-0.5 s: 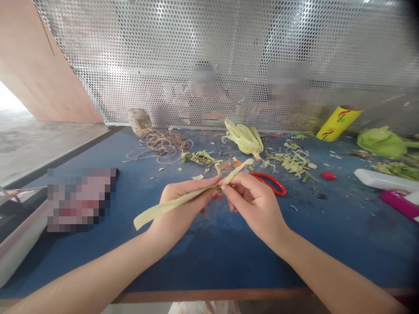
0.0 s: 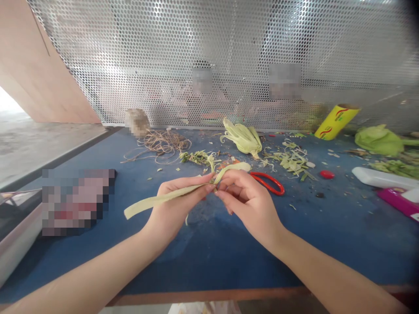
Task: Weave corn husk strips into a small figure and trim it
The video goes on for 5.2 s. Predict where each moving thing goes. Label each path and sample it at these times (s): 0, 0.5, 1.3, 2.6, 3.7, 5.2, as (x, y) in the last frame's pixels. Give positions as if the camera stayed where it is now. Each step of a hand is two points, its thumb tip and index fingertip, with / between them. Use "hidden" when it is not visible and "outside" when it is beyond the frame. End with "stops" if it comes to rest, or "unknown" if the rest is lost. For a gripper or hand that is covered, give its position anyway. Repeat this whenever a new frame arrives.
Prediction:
woven pale green corn husk strips: (214, 183) (210, 182) (216, 188) (216, 192) (211, 190) (217, 190)
left hand: (216, 188)/(213, 177) (211, 182)/(211, 178) (220, 192)/(217, 189) (217, 187)/(221, 204) (217, 188)/(213, 186) (217, 188)/(215, 189)
right hand: (219, 194)/(220, 187) (220, 195)/(226, 180) (219, 200)/(217, 177) (219, 201)/(221, 194) (216, 213)/(210, 218) (224, 190)/(222, 192)

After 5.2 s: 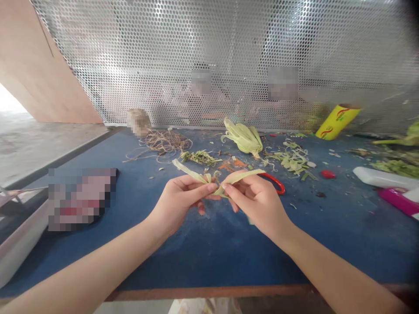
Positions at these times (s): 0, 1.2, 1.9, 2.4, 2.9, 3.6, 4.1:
woven pale green corn husk strips: (218, 188) (221, 201) (224, 204) (216, 209) (221, 206) (222, 202) (225, 206)
left hand: (218, 187)/(217, 187) (229, 218)/(228, 218) (233, 213)/(229, 216) (223, 214)/(218, 219) (231, 216)/(223, 223) (229, 205)/(220, 218) (234, 211)/(233, 220)
right hand: (225, 188)/(223, 190) (220, 205)/(231, 210) (220, 191)/(226, 193) (227, 217)/(217, 208) (221, 203)/(227, 196) (223, 188)/(222, 189) (218, 190)/(220, 187)

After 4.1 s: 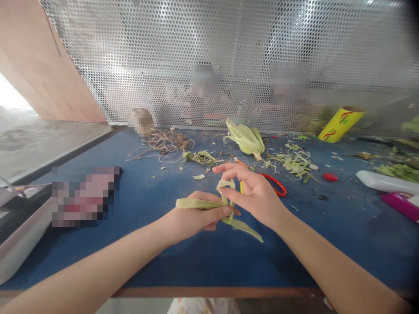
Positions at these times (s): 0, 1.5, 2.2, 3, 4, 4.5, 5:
woven pale green corn husk strips: (227, 206) (223, 213) (225, 214) (224, 206) (224, 190) (225, 190) (240, 172)
left hand: (236, 211)/(234, 220) (219, 225)/(228, 224) (228, 229)/(227, 226) (229, 219)/(229, 217) (225, 203)/(210, 183) (229, 209)/(217, 189) (228, 229)/(219, 198)
right hand: (220, 190)/(222, 186) (237, 205)/(223, 209) (236, 213)/(237, 225) (241, 178)/(233, 200) (217, 208)/(215, 196) (222, 208)/(218, 189) (232, 175)/(235, 171)

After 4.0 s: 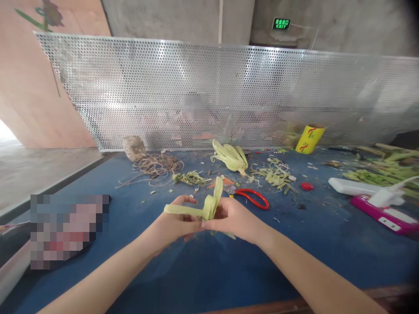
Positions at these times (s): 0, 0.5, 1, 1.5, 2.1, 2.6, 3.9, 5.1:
woven pale green corn husk strips: (209, 210) (209, 209) (221, 192) (210, 210) (207, 210) (202, 209) (203, 214) (213, 208)
left hand: (210, 222)/(197, 204) (212, 227)/(203, 209) (213, 248)/(205, 218) (199, 198)/(202, 211) (196, 200)/(195, 215) (211, 215)/(209, 201) (208, 224)/(202, 212) (206, 216)/(197, 199)
right hand: (201, 228)/(201, 217) (204, 227)/(203, 210) (214, 196)/(217, 191) (202, 224)/(205, 212) (200, 215)/(209, 217) (207, 208)/(201, 212) (202, 227)/(197, 211) (204, 218)/(206, 211)

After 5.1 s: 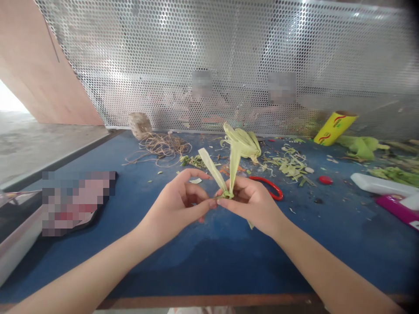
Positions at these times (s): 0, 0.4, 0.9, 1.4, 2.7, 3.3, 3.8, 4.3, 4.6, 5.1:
woven pale green corn husk strips: (227, 194) (221, 201) (216, 197) (215, 204) (221, 193) (222, 195) (224, 192) (220, 200) (218, 200) (221, 191)
left hand: (219, 202)/(209, 183) (213, 186)/(217, 191) (212, 188)/(205, 195) (209, 182)/(200, 161) (215, 195)/(213, 198) (213, 201)/(203, 187) (217, 198)/(210, 184) (209, 188)/(203, 161) (213, 192)/(210, 169) (215, 188)/(210, 173)
right hand: (217, 204)/(219, 197) (215, 214)/(214, 203) (210, 201)/(207, 207) (208, 207)/(206, 221) (216, 202)/(231, 189) (214, 201)/(214, 198) (218, 197)/(220, 194) (213, 204)/(211, 207) (212, 204)/(207, 204) (220, 189)/(207, 188)

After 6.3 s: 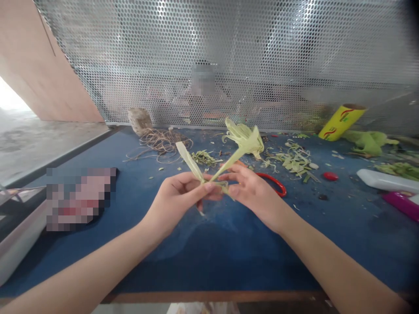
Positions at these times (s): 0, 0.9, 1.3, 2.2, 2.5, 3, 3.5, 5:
woven pale green corn husk strips: (208, 182) (199, 177) (209, 181) (219, 186) (221, 187) (217, 189) (227, 186) (217, 201)
left hand: (217, 186)/(215, 184) (205, 180)/(201, 178) (217, 196)/(216, 182) (217, 185)/(221, 195) (216, 187)/(223, 190) (211, 184)/(214, 186) (222, 190)/(212, 191) (212, 184)/(208, 193)
right hand: (223, 191)/(219, 171) (245, 178)/(252, 187) (231, 198)/(225, 187) (213, 202)/(215, 189) (214, 195)/(213, 188) (214, 195)/(214, 199) (221, 186)/(225, 191) (213, 202)/(225, 207)

